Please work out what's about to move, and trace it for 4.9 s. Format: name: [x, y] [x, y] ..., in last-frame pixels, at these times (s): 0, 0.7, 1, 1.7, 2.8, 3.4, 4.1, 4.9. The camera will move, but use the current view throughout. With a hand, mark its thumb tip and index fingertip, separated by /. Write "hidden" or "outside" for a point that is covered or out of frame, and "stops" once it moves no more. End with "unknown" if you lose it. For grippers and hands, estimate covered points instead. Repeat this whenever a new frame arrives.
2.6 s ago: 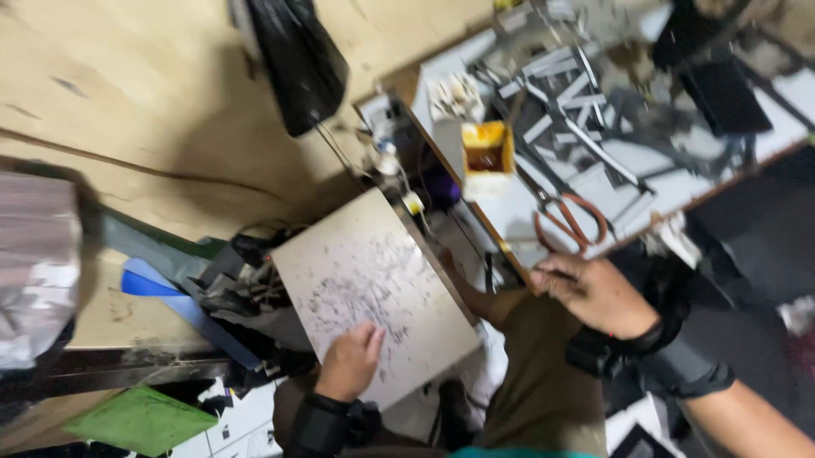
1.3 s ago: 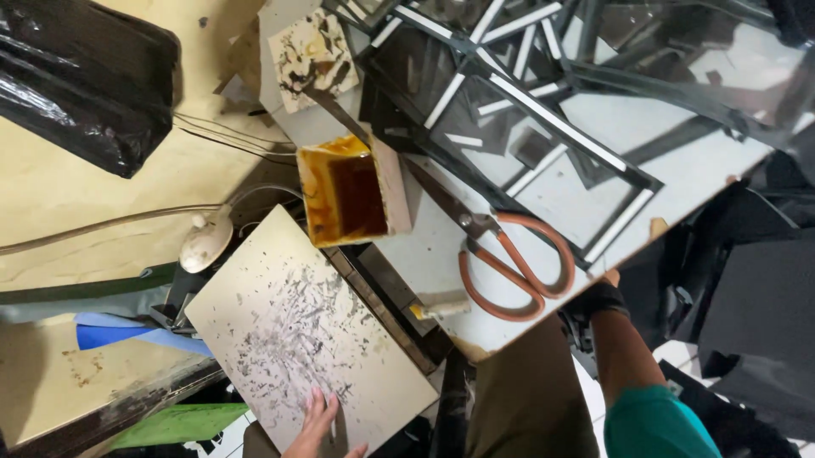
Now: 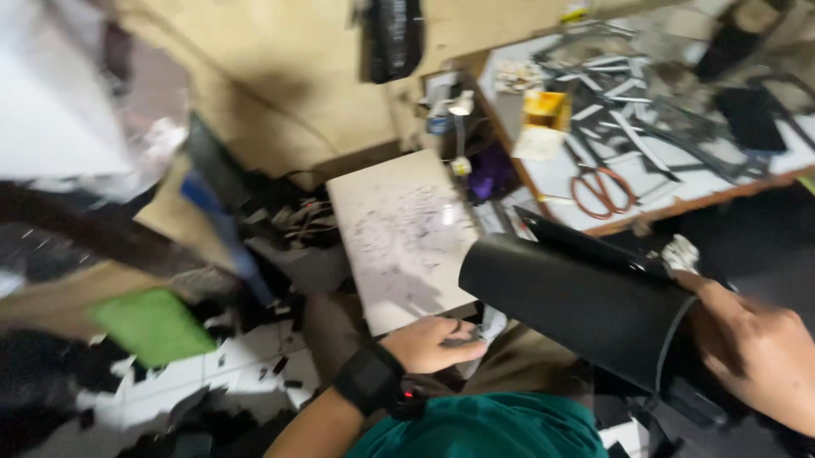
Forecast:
black leather wallet panel with card slots: [586, 299] [454, 211] [435, 214] [434, 209] [448, 234] [442, 241] [446, 262] [443, 277]
scissors with red-brown handles: [590, 169] [590, 169] [590, 169] [590, 169] [590, 169] [640, 166] [676, 209] [507, 214]
left hand: [476, 349]/[469, 335] [403, 225]/[437, 239] [415, 180]/[409, 164] [421, 168]/[429, 154] [471, 252]/[476, 237] [493, 245]/[491, 243] [409, 251]/[397, 252] [461, 238]/[459, 232]
right hand: [713, 339]/[679, 275] [523, 203]/[508, 167] [509, 254]/[492, 215] [513, 242]/[518, 210] [601, 246]/[606, 229] [676, 233]/[686, 207] [697, 258]/[694, 248] [524, 281]/[526, 252]

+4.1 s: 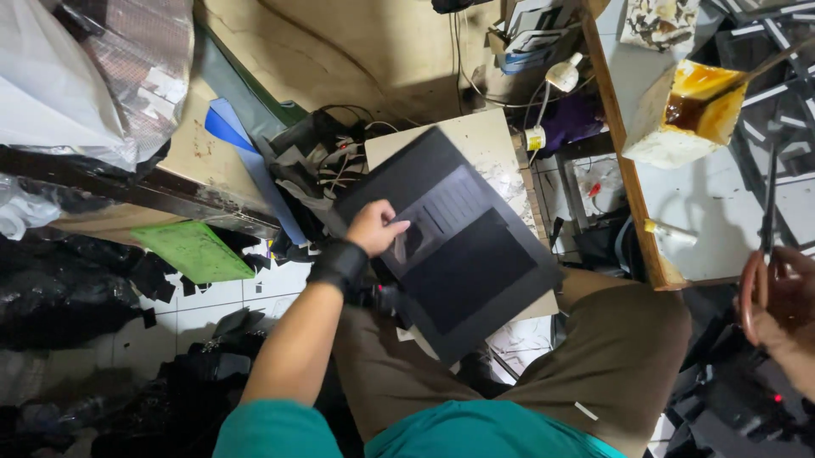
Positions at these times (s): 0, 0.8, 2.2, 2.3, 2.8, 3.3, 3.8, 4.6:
black leather wallet panel with card slots: [446, 242] [442, 262] [442, 266] [441, 258] [446, 257] [445, 231] stops
scissors with red-brown handles: [767, 242] [530, 249] [534, 247] [538, 242] [542, 259] [509, 304] [498, 310] [518, 296]
left hand: [404, 228]/[390, 229] [465, 216]/[463, 207] [457, 200]/[456, 201] [431, 200]/[427, 195] [398, 249]/[384, 254] [401, 242]/[384, 234] [436, 297]/[430, 301] [441, 319]/[437, 316]
right hand: [764, 271]/[762, 256] [535, 283]/[542, 245] [538, 277]/[539, 242] [546, 275]/[549, 239] [551, 291]/[556, 256] [532, 335]/[521, 296] [520, 336]/[506, 300] [544, 328]/[530, 288]

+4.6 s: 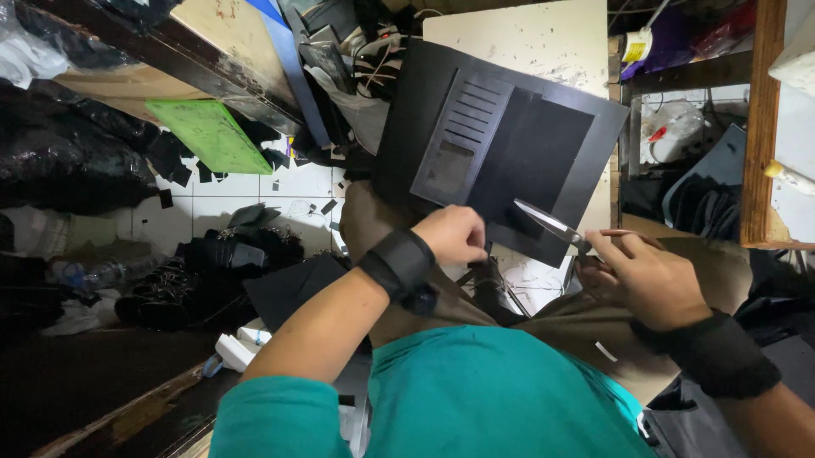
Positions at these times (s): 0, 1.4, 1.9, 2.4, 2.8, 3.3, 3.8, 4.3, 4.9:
black leather wallet panel with card slots: [497, 150] [490, 154] [476, 163] [486, 170] [495, 167] [491, 165] [486, 154] [404, 122] [471, 189]
scissors with red-brown handles: [576, 238] [580, 246] outside outside outside stops
left hand: [479, 250]/[474, 247] [451, 200]/[458, 200] [374, 172]/[355, 150] [398, 183]/[385, 166] [393, 178]/[375, 170] [398, 161]/[377, 158] [383, 141]/[371, 140] [231, 111]/[217, 128] [395, 190]/[371, 181]
right hand: [595, 276]/[590, 231] [606, 294]/[603, 239] outside outside [620, 228]/[626, 205] [583, 206]/[607, 187] [575, 188]/[604, 176] [549, 140]/[545, 145] [588, 193]/[600, 173]

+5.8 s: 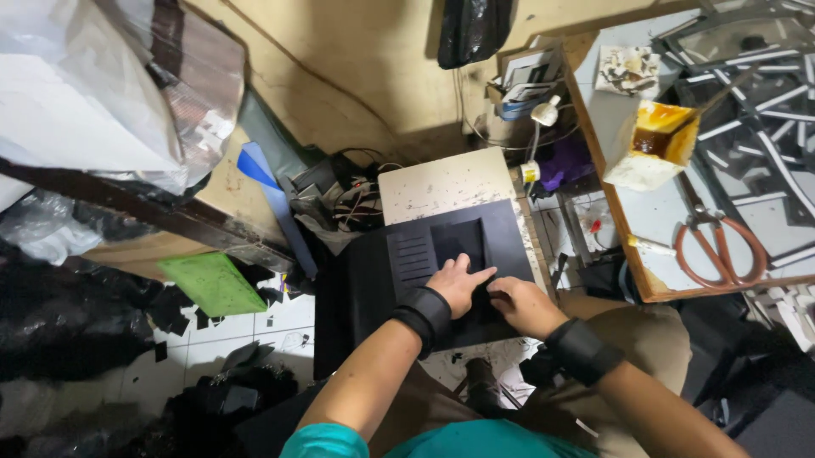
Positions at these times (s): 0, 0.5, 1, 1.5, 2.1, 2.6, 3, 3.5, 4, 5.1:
small white glue applicator: [652, 246] [647, 249] [621, 208] [667, 133] [667, 133] [534, 222] [498, 212] [490, 212] [497, 241] [515, 320]
right hand: [498, 303]/[492, 291] [660, 265]/[663, 238] [634, 220]/[629, 202] [676, 134]/[666, 125] [682, 128]/[671, 120] [543, 218]/[532, 205] [497, 214]/[494, 209] [491, 211]/[490, 208] [498, 240]/[496, 237] [524, 317]/[519, 317]

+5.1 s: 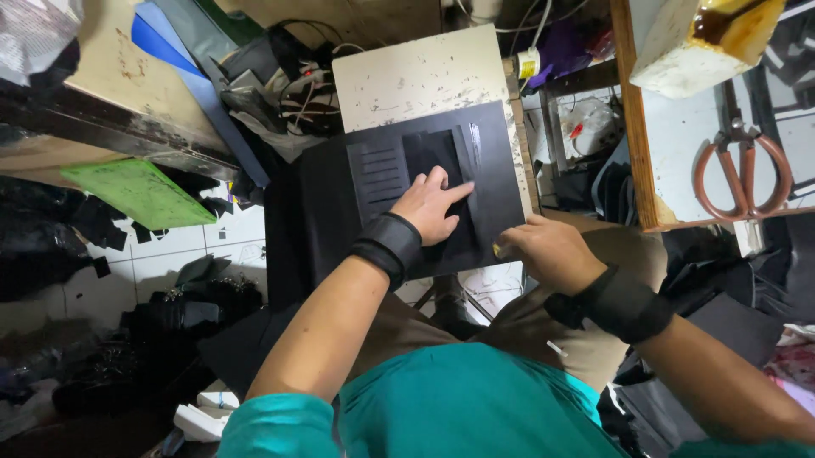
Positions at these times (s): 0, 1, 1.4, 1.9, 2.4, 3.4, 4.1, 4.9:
black leather wallet panel with card slots: [407, 201] [406, 207] [409, 204] [410, 199] [410, 203] [408, 198] [420, 173] [430, 158]
small white glue applicator: [503, 249] [669, 185] [667, 182] [670, 172] [665, 166] [674, 154] stops
left hand: [456, 221]/[471, 180] [485, 223]/[472, 138] [491, 230]/[471, 130] [496, 234]/[470, 124] [394, 195]/[371, 175] [372, 221]/[348, 203] [400, 151]/[414, 118] [432, 233]/[442, 190]
right hand: [516, 248]/[509, 248] [679, 208]/[682, 195] [676, 202]/[688, 185] [677, 191]/[686, 175] [674, 186]/[690, 164] [482, 205]/[509, 150] [527, 213]/[530, 175] [468, 243]/[467, 196]

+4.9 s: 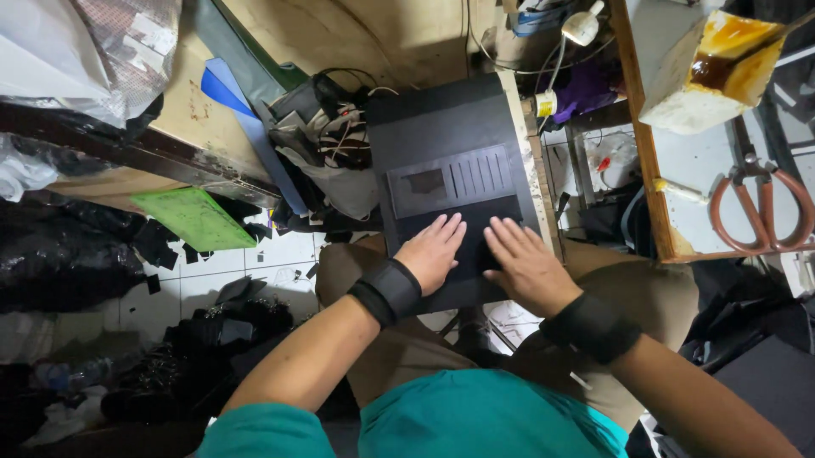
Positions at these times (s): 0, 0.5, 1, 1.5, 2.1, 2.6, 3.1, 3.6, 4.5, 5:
black leather wallet panel with card slots: [452, 193] [451, 196] [456, 194] [461, 209] [465, 217] [455, 198] stops
clear plastic window with black taped border: hidden hidden hidden hidden outside outside [515, 256] [490, 252] [487, 261] [482, 244]
left hand: [453, 264]/[463, 223] [452, 270]/[459, 230] [449, 270]/[451, 243] [442, 260]/[425, 261] [437, 262]/[417, 271] [486, 244]/[480, 224] [459, 226]/[463, 206] [476, 225]/[476, 229] [484, 229]/[485, 230] [451, 212]/[456, 207]
right hand: [487, 274]/[486, 230] [491, 275]/[500, 219] [508, 307]/[517, 252] [809, 158]/outside outside outside [548, 223]/[562, 189] [493, 222]/[491, 217] [503, 222]/[496, 223] [523, 242]/[523, 237]

